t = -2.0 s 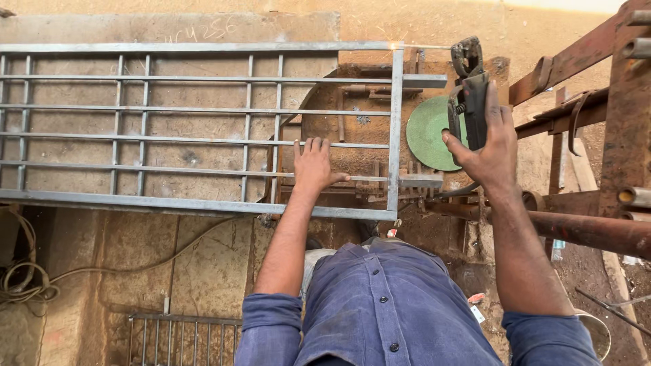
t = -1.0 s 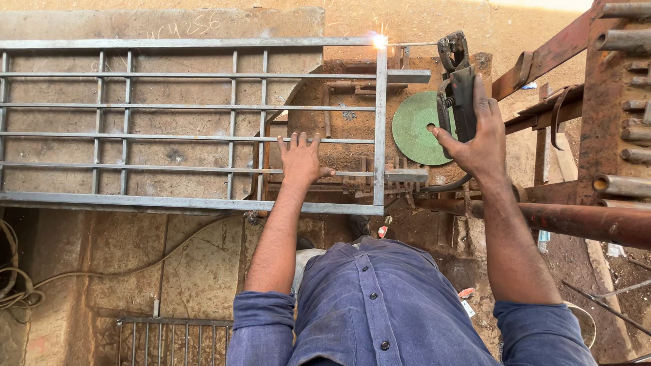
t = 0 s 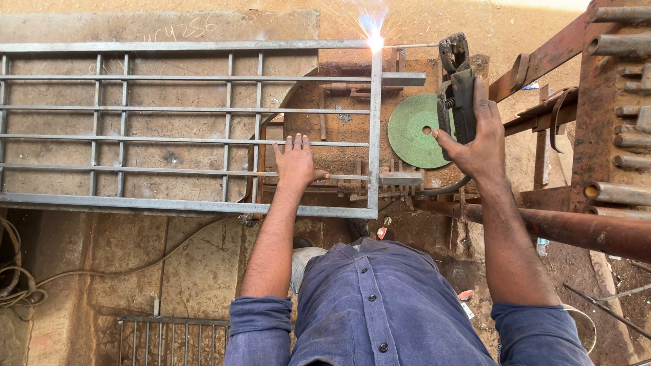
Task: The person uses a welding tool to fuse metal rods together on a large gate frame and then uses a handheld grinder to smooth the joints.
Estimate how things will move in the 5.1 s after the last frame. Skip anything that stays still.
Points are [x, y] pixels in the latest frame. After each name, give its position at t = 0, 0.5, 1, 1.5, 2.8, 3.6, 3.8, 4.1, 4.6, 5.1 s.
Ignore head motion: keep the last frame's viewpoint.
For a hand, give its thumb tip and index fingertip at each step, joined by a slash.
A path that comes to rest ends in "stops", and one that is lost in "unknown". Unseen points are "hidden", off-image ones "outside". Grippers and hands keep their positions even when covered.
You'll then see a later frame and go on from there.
black welding electrode holder: [460, 94] [463, 93] [463, 93] [465, 93] [481, 130] [485, 129] [483, 130] stops
right hand: [435, 134]/[481, 78] [438, 133]/[483, 77] [438, 132]/[483, 77] [439, 132]/[486, 77] [455, 155]/[496, 113] [460, 150]/[494, 108] [457, 153]/[494, 110] [454, 155]/[493, 109] stops

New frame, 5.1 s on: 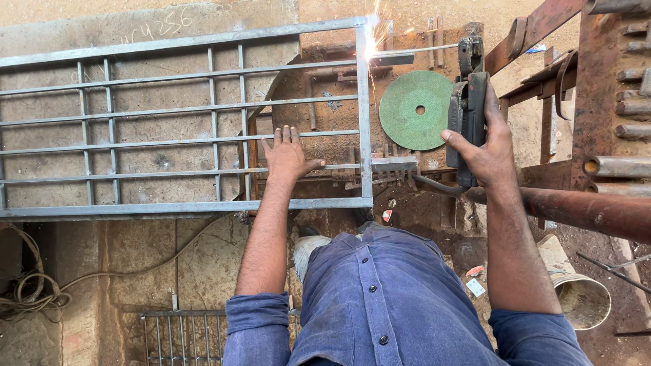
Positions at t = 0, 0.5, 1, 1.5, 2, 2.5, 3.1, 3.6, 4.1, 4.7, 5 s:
black welding electrode holder: [471, 107] [463, 114] [441, 133] [431, 150] [427, 165] [427, 169] [428, 173] [425, 174] [425, 174] stops
right hand: [444, 135]/[481, 82] [438, 144]/[481, 91] [415, 167]/[466, 120] [403, 179]/[456, 137] [400, 181]/[448, 151] [402, 180]/[445, 154] [409, 182]/[442, 158] [414, 179]/[435, 159] [415, 177]/[431, 159] [422, 174]/[427, 161] [431, 172]/[424, 167]

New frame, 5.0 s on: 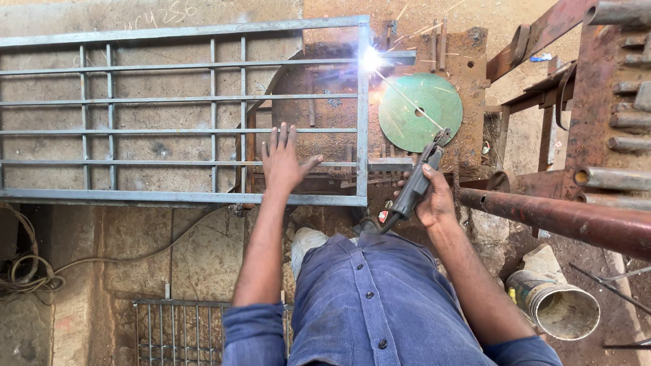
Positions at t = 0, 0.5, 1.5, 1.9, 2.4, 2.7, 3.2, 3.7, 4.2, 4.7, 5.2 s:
black welding electrode holder: [420, 176] [421, 163] [450, 191] [438, 194] [427, 196] [426, 193] [425, 192] [423, 190] [421, 191] [415, 194] [403, 203]
left hand: [321, 158]/[291, 127] [273, 223]/[242, 208] [308, 267]/[289, 248] [309, 269]/[291, 248] [311, 270]/[295, 248] [312, 269]/[296, 246] [309, 269]/[294, 247] stops
right hand: [426, 169]/[420, 164] [423, 153]/[416, 151] [430, 213]/[464, 161] [420, 224]/[453, 166] [410, 223]/[438, 162] [411, 218]/[439, 160] [412, 217]/[435, 161] [409, 216]/[435, 159] [408, 218]/[431, 160] [401, 223]/[427, 160] [393, 236]/[415, 177]

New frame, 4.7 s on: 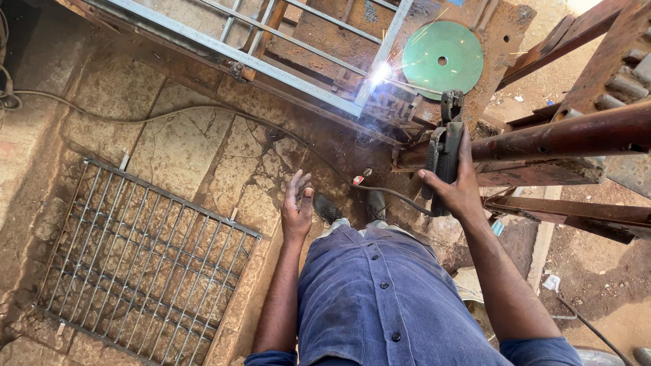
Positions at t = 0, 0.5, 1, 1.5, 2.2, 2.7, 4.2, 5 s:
black welding electrode holder: [446, 153] [433, 156] [417, 161] [413, 163] [414, 190] [400, 198] [394, 193] [410, 183]
right hand: [421, 176]/[471, 126] [408, 185]/[456, 134] [399, 190]/[440, 143] [396, 194]/[436, 151] [387, 207]/[438, 180] [380, 209]/[406, 185] [373, 209]/[404, 180] [387, 199]/[433, 159]

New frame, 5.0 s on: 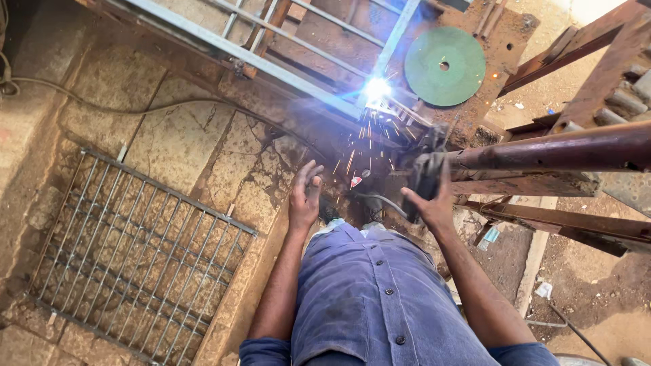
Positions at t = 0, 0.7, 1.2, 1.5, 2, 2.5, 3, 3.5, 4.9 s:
black welding electrode holder: [425, 176] [450, 189] [458, 185] [433, 183] [405, 178] stops
left hand: [319, 179]/[313, 162] [28, 266]/[27, 236] outside [238, 239]/[251, 220] [317, 210]/[317, 197] [314, 207]/[317, 196] stops
right hand: [402, 191]/[449, 152] [427, 214]/[441, 179] [440, 202]/[456, 177] [416, 204]/[436, 171] [392, 206]/[412, 164] stops

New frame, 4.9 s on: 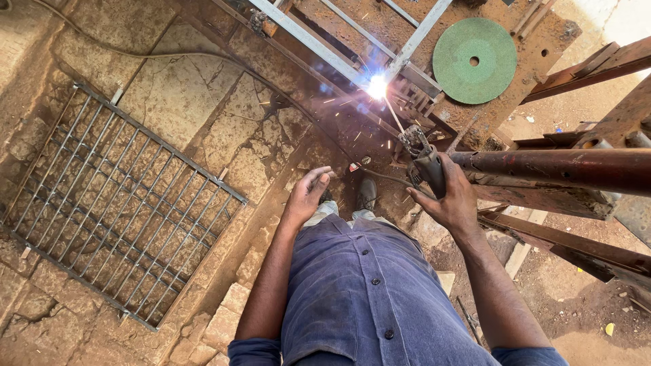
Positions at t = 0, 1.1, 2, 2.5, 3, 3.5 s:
black welding electrode holder: [425, 165] [426, 164] [488, 65] outside outside outside
long welding cable: [247, 69] [247, 69] [342, 217] [260, 174] [119, 122] outside
left hand: [326, 176]/[328, 168] [361, 225]/[357, 183] [298, 235]/[290, 226] [207, 249]/[210, 250] [96, 228]/[94, 230] outside
right hand: [408, 192]/[437, 151] [438, 170]/[417, 146] [548, 61]/[476, 41] outside outside outside

